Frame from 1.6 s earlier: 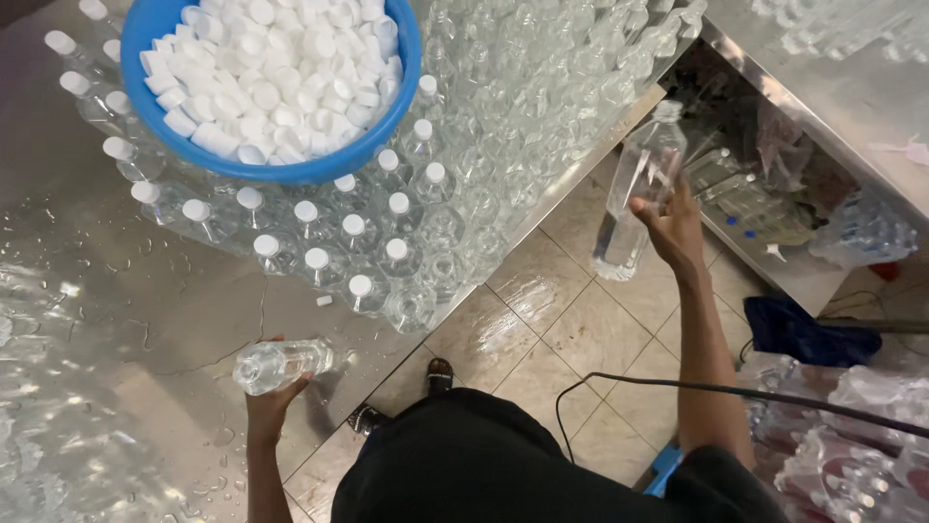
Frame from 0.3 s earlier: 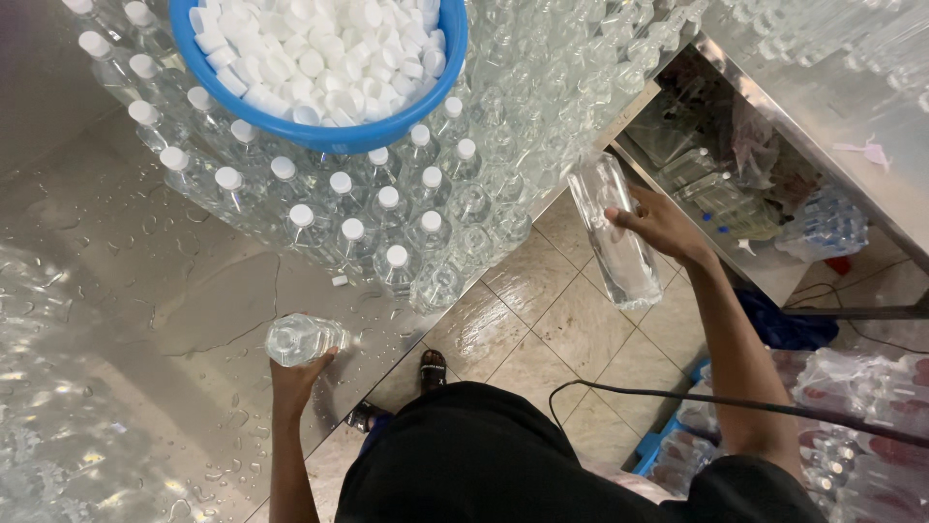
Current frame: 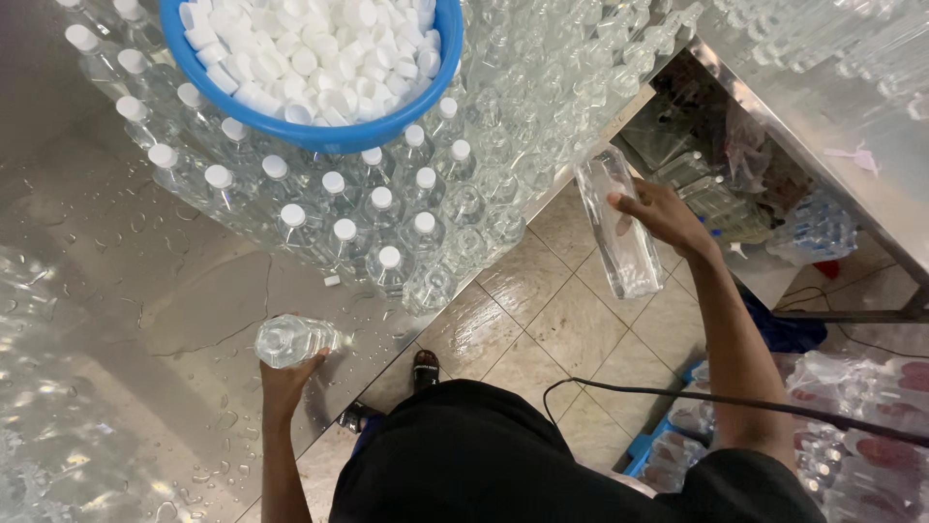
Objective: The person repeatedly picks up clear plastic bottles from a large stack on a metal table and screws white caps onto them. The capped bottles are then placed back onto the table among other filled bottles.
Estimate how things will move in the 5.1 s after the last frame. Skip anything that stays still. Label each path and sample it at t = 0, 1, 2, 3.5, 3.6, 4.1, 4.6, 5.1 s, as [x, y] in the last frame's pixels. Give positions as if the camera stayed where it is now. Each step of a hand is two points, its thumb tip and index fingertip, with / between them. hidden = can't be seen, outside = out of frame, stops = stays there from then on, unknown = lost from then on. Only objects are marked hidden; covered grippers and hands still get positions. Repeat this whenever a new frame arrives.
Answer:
clear plastic bottle: [620, 224] [618, 226] [613, 250] [538, 335] [536, 333] [521, 362] [436, 358] [424, 326]
clear plastic bottle: [298, 341] [298, 341] [300, 343] [299, 323] [301, 321] [303, 317] [309, 308] [325, 292]
left hand: [331, 351]/[295, 319] [334, 352]/[293, 320] [332, 353]/[293, 320] [332, 336]/[279, 310] [332, 336]/[279, 308] [329, 332]/[278, 304] [324, 339]/[279, 304] [334, 335]/[284, 302]
right hand: [613, 199]/[614, 194] [608, 197]/[611, 191] [596, 225]/[603, 209] [509, 322]/[497, 283] [506, 321]/[500, 282] [499, 352]/[494, 301] [402, 362]/[392, 322] [404, 355]/[391, 285]

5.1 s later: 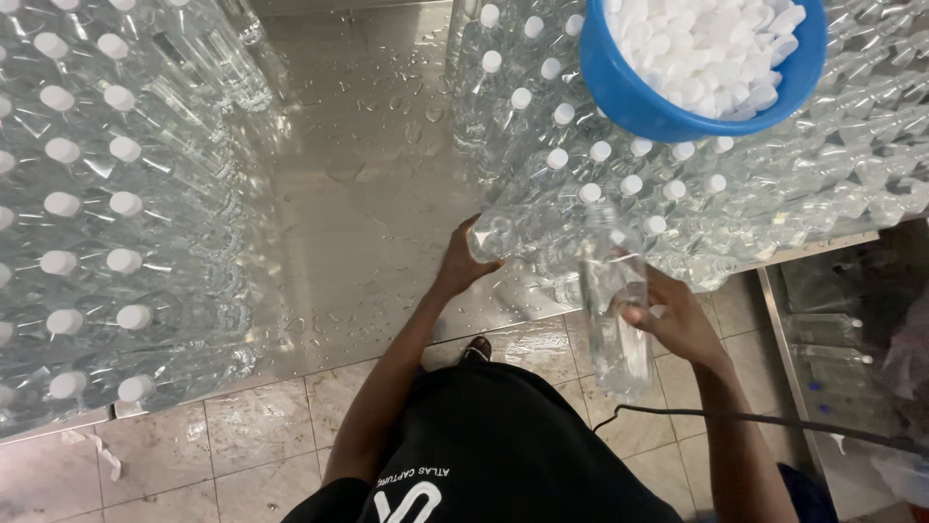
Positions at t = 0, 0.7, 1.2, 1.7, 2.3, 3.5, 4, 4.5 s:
clear plastic bottle: [615, 302] [854, 288] [824, 241] [796, 238] hidden hidden hidden hidden
clear plastic bottle: [515, 231] [476, 238] [480, 237] [474, 241] stops
white bottle cap: hidden hidden hidden [772, 319] [630, 259] [468, 225] stops
left hand: [502, 269]/[477, 219] [504, 272]/[476, 225] [505, 261]/[486, 229] [505, 262]/[486, 234] [482, 275]/[462, 218] stops
right hand: [612, 313]/[613, 252] [835, 275]/[886, 294] [806, 231]/[851, 245] [785, 302]/[774, 301] [632, 272]/[619, 232] [470, 218]/[465, 209] stops

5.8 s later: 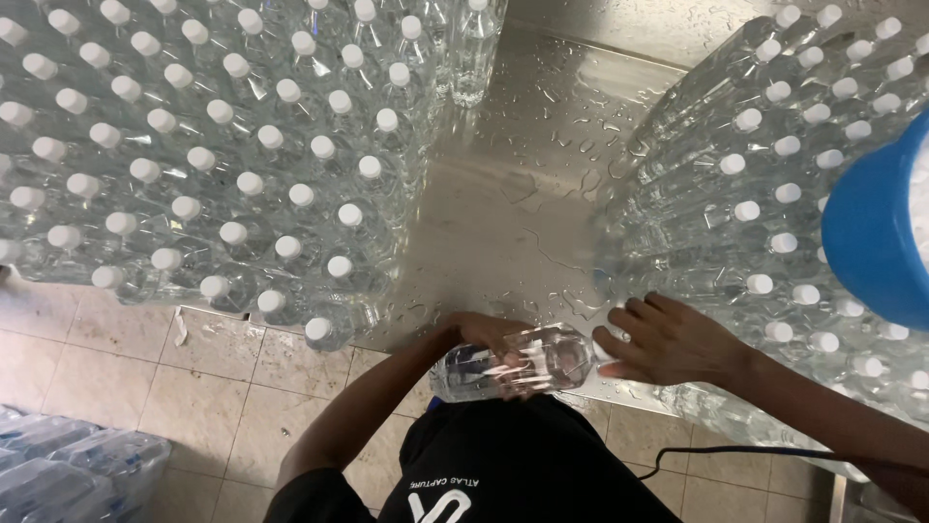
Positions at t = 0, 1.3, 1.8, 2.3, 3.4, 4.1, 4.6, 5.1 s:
clear plastic bottle: [515, 363] [459, 106] [460, 78] stops
white bottle cap: [604, 346] [468, 64] [462, 37] stops
clear plastic bottle with white cap: hidden hidden hidden [631, 201] [543, 335] [506, 372] [514, 320] [468, 193]
left hand: [515, 373]/[556, 338] [497, 247]/[458, 202] [473, 287]/[452, 258] [557, 283]/[541, 238] [541, 375]/[573, 300] [491, 387]/[551, 378] [520, 335]/[536, 278] [488, 239]/[448, 201]
right hand: [601, 371]/[601, 329] [456, 70]/[469, 70] [659, 136]/[674, 126] [657, 182]/[675, 171] [622, 343]/[629, 313] [594, 338]/[601, 334] [581, 289]/[594, 303] [456, 159]/[474, 154]

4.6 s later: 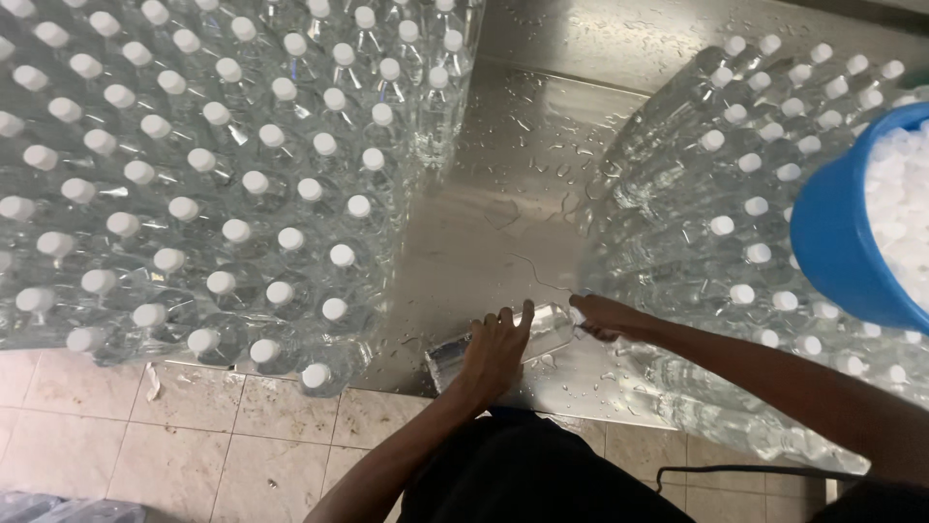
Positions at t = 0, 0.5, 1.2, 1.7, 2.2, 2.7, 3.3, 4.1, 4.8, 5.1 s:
clear plastic bottle with white cap: [504, 346] [450, 224] [419, 168] stops
clear plastic bottle with white cap: hidden hidden [672, 162] [613, 206] [591, 289] [586, 298] [579, 298] [553, 316] [511, 320] [524, 333]
left hand: [512, 360]/[523, 302] [473, 268]/[430, 233] [463, 338]/[455, 318] [558, 304]/[538, 266] [618, 308]/[586, 235] [604, 313]/[584, 252] [612, 335]/[577, 252] [575, 334]/[573, 282] [535, 304]/[532, 291] [549, 333]/[551, 296]
right hand: [567, 310]/[581, 322] [437, 192]/[453, 185] [688, 131]/[712, 125] [649, 192]/[656, 180] [613, 252]/[612, 242] [607, 261]/[603, 257] [599, 266]/[595, 261] [625, 273]/[618, 233] [608, 285]/[605, 273] [604, 276]/[594, 252]

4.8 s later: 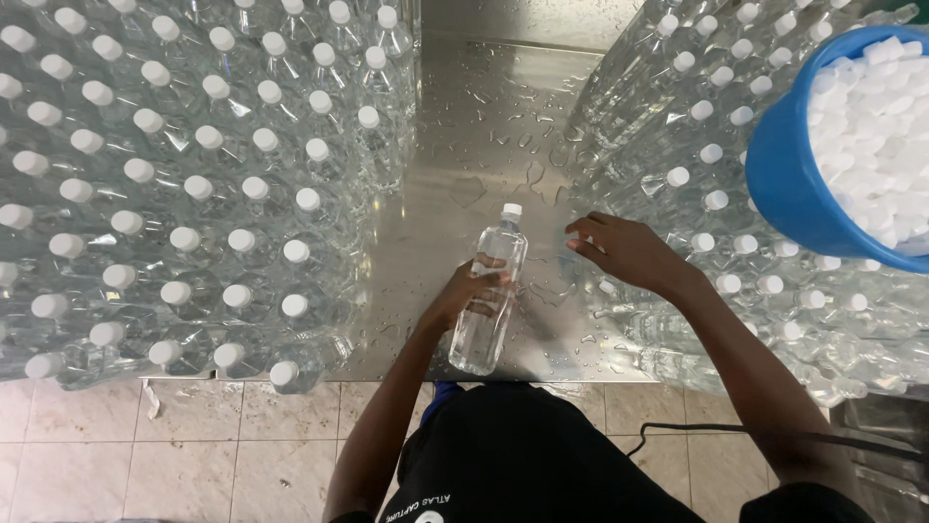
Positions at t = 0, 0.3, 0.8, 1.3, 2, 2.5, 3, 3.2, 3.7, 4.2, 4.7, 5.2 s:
clear plastic bottle with white cap: [488, 295] [498, 305] [506, 333] [508, 343] [486, 345] [431, 243] [373, 203] stops
clear plastic bottle with white cap: hidden hidden hidden hidden hidden hidden [628, 196] [638, 190] [615, 241] [589, 355] [541, 372] [510, 378]
left hand: [507, 276]/[505, 264] [518, 301]/[521, 265] [511, 345]/[545, 300] [525, 351]/[550, 311] [517, 355]/[508, 308] [455, 266]/[413, 223] [392, 230]/[394, 224] [424, 241]/[406, 236] [612, 296]/[568, 219] [595, 381]/[593, 309] [552, 398]/[553, 326] [525, 401]/[540, 338]
right hand: [573, 247]/[571, 236] [564, 238]/[554, 216] [581, 287]/[590, 281] [584, 288]/[595, 309] [548, 264]/[567, 287] [427, 223]/[435, 216] [436, 180]/[439, 158] [642, 172]/[659, 155] [620, 243]/[639, 228] [656, 326]/[642, 299] [618, 353]/[617, 322] [590, 314]/[609, 342]

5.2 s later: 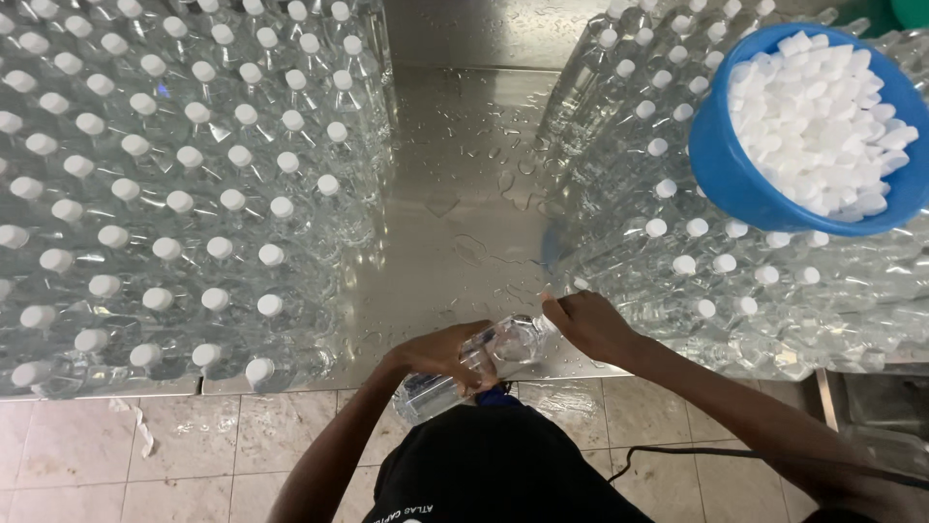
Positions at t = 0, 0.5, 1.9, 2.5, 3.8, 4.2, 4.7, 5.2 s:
clear plastic bottle with white cap: [472, 369] [456, 385] [339, 264] stops
clear plastic bottle with white cap: hidden hidden [611, 256] [604, 256] [485, 345] [481, 358] [462, 378] [477, 339]
left hand: [486, 390]/[503, 333] [471, 405]/[490, 341] [389, 287]/[373, 292] [565, 309]/[542, 272] [500, 377]/[504, 310] [468, 392]/[490, 330] [451, 385]/[500, 378] [487, 354]/[472, 314]
right hand: [546, 305]/[570, 333] [529, 329]/[547, 344] [506, 282]/[515, 250] [626, 240]/[641, 232] [540, 327]/[577, 330] [547, 353]/[561, 340] [527, 333]/[539, 325] [525, 299]/[544, 293]

